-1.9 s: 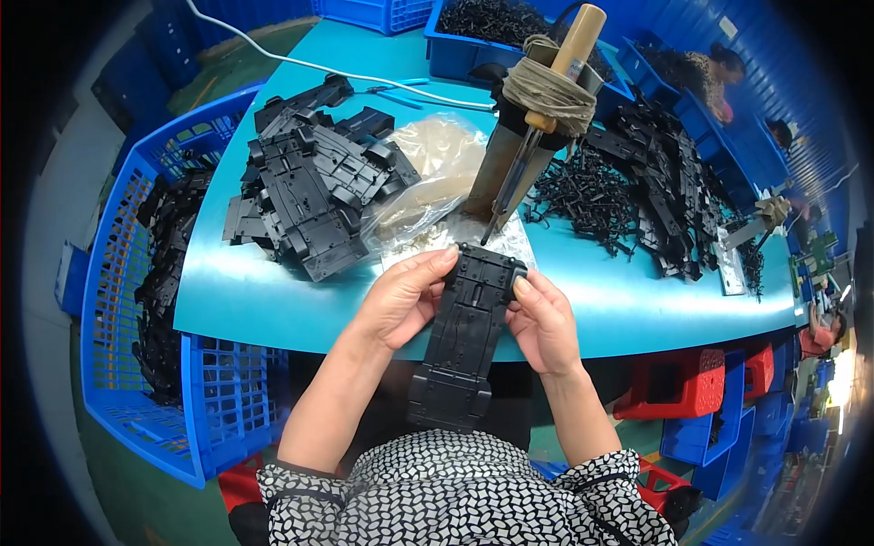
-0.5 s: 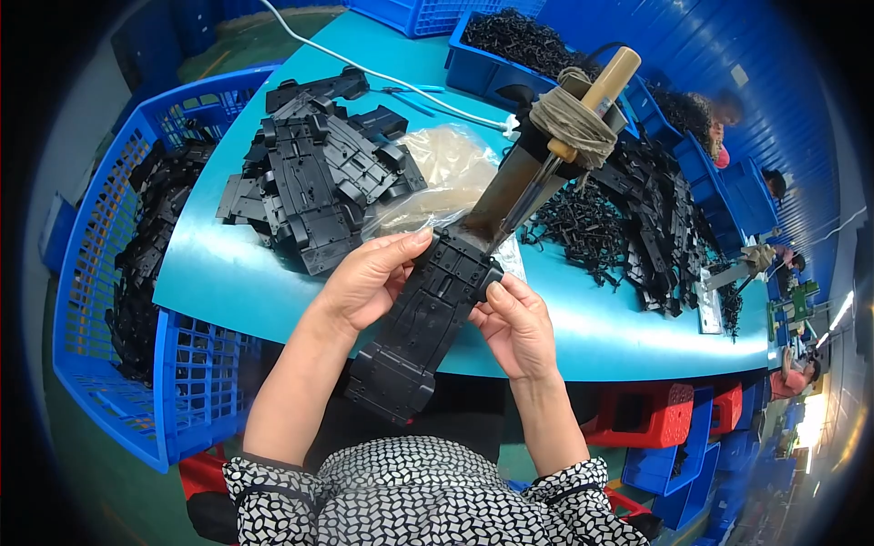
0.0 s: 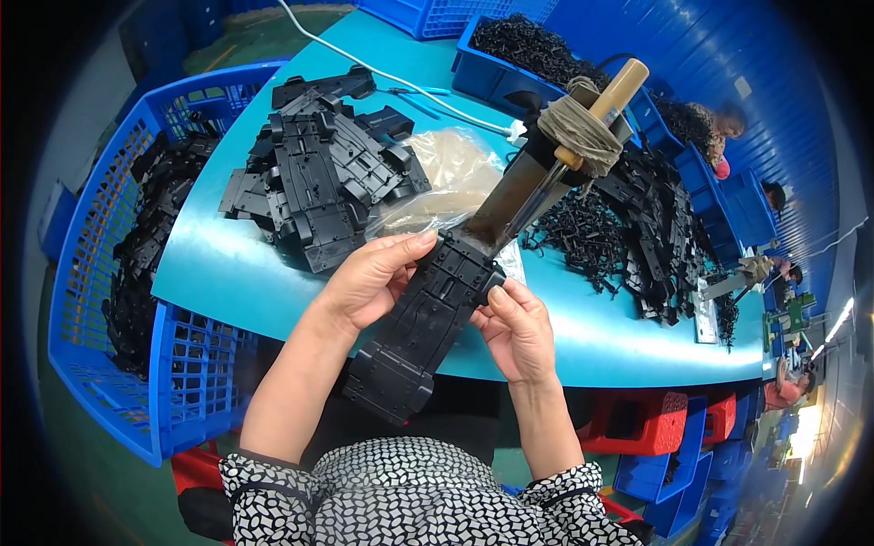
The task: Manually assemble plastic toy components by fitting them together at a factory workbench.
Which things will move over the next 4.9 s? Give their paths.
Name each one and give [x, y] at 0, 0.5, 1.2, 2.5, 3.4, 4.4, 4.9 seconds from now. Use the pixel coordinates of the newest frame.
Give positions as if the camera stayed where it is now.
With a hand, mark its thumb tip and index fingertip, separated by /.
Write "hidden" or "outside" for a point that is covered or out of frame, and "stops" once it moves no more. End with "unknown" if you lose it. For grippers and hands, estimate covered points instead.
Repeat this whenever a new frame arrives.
black plastic toy car chassis: [425, 325] [423, 326] [425, 327] [435, 334] [475, 324] stops
left hand: [428, 232]/[443, 247] [428, 234]/[444, 247] [430, 231]/[443, 246] [430, 243]/[440, 257] [478, 233]/[481, 245] stops

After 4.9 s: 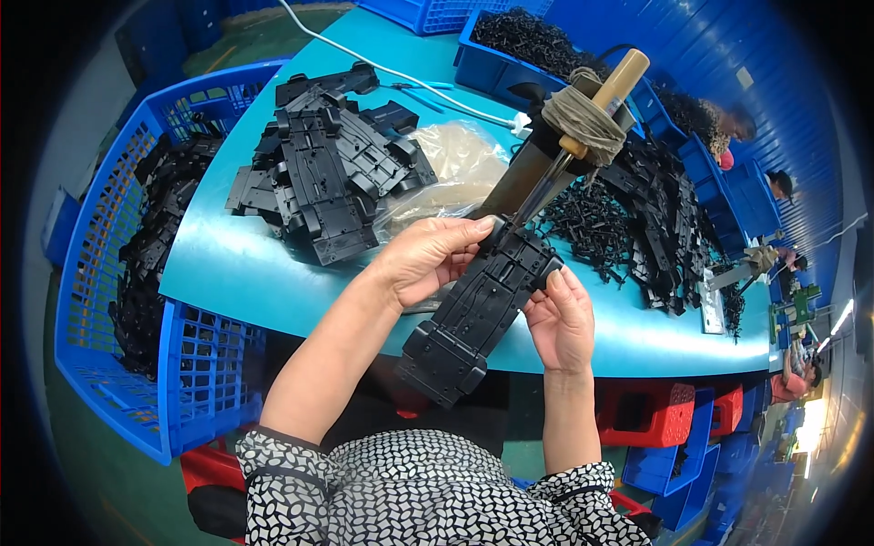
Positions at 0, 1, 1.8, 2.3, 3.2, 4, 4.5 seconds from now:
black plastic toy car chassis: [481, 310] [481, 310] [474, 307] [446, 294] [444, 288] stops
left hand: [487, 220]/[489, 235] [489, 218]/[489, 235] [482, 219]/[483, 232] [458, 203]/[464, 215] [446, 198]/[456, 209] stops
right hand: [555, 273]/[538, 258] [557, 272]/[539, 258] [546, 268]/[529, 257] [523, 258]/[507, 246] [519, 252]/[505, 241] stops

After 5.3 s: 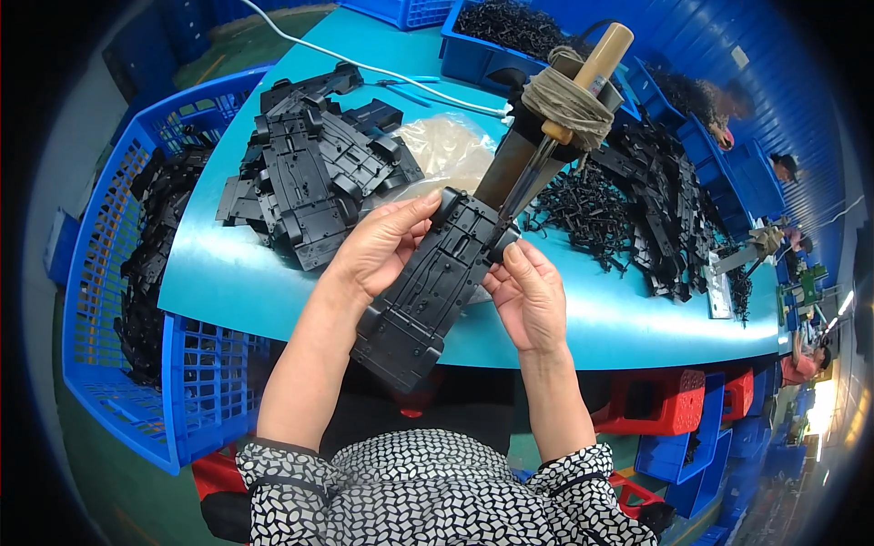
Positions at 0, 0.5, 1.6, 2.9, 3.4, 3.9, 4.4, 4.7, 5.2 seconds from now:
black plastic toy car chassis: [302, 188] [302, 188] [302, 188] [302, 283] [350, 351] [408, 377] [453, 399] [453, 407] [455, 408]
small black plastic clip: hidden hidden hidden hidden hidden [569, 293] [477, 336] [473, 344] [479, 345]
left hand: [433, 193]/[446, 204] [428, 200]/[442, 211] [276, 145]/[252, 118] [298, 244]/[332, 232] [287, 292]/[406, 283] [411, 355]/[463, 346] [474, 384]/[484, 347] [474, 388]/[469, 326] [475, 391]/[466, 322]
right hand: [512, 247]/[494, 233] [506, 257]/[493, 245] [573, 475]/[578, 472] [649, 282]/[649, 270] [593, 296]/[587, 285] [582, 300]/[587, 286] [491, 352]/[495, 336] [487, 361]/[490, 344] [494, 361]/[496, 343]

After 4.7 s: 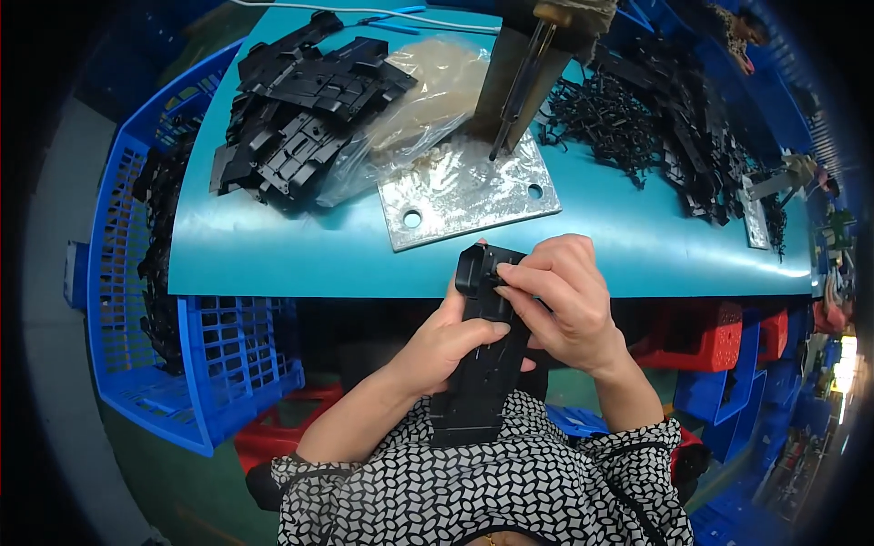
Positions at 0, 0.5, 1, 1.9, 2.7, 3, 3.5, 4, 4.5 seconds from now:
black plastic toy car chassis: [482, 348] [485, 349] [488, 348] [462, 350] [463, 354] [464, 354] [455, 351] [477, 325] [494, 310]
small black plastic clip: [494, 274] [502, 275] [504, 281] [493, 291] [492, 294] [494, 299] [486, 293] hidden hidden
left hand: [500, 325]/[491, 256] [502, 329]/[487, 251] [507, 332]/[490, 250] [473, 275]/[500, 283] [471, 287]/[490, 281] [474, 301]/[488, 283] [471, 301]/[481, 278] [444, 284]/[451, 237] [457, 225]/[473, 221]
right hand: [513, 293]/[513, 273] [521, 292]/[520, 271] [521, 298]/[519, 279] [516, 311]/[504, 278] [509, 314]/[506, 294] [506, 319]/[504, 302] [501, 316]/[496, 299] [500, 307]/[492, 261] [550, 239]/[518, 224]

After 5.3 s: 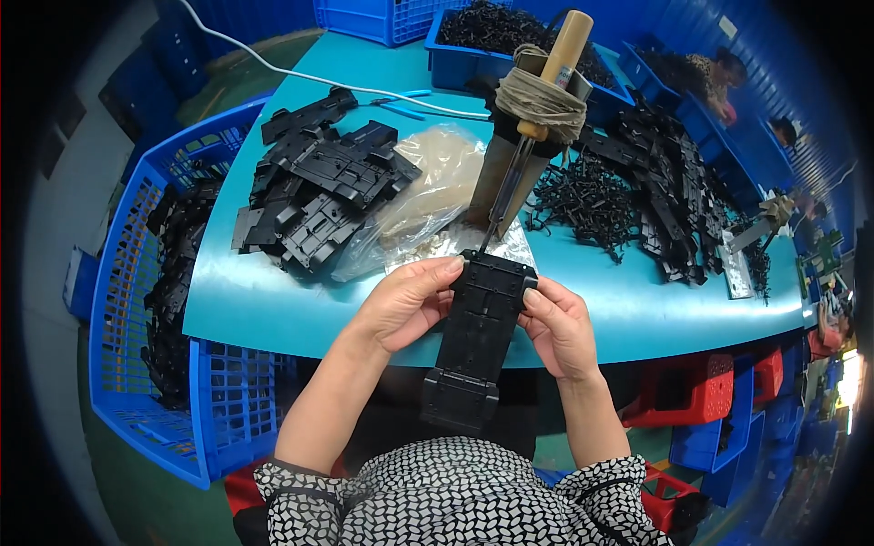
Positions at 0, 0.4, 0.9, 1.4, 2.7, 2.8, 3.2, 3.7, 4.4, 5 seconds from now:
black plastic toy car chassis: [477, 339] [476, 336] [477, 336] [477, 335] [475, 336] [474, 336] [466, 337] [442, 330] stops

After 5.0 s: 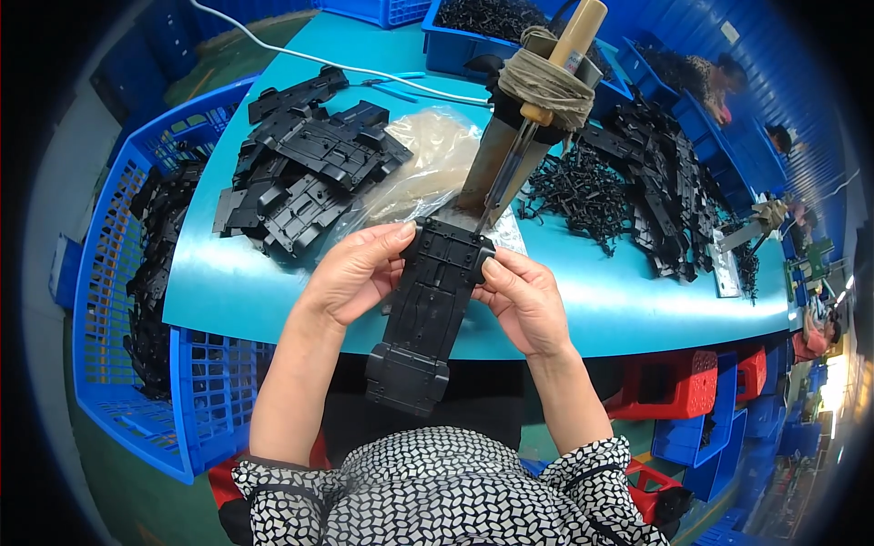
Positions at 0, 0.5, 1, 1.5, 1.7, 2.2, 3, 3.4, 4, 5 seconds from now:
black plastic toy car chassis: [427, 314] [428, 314] [426, 315] [430, 316] [436, 316] [468, 310] [473, 301] stops
left hand: [407, 226]/[428, 233] [404, 228]/[425, 233] [405, 227]/[424, 234] [408, 227]/[425, 233] [415, 230]/[432, 235] [452, 220]/[463, 232] [467, 198]/[476, 218] stops

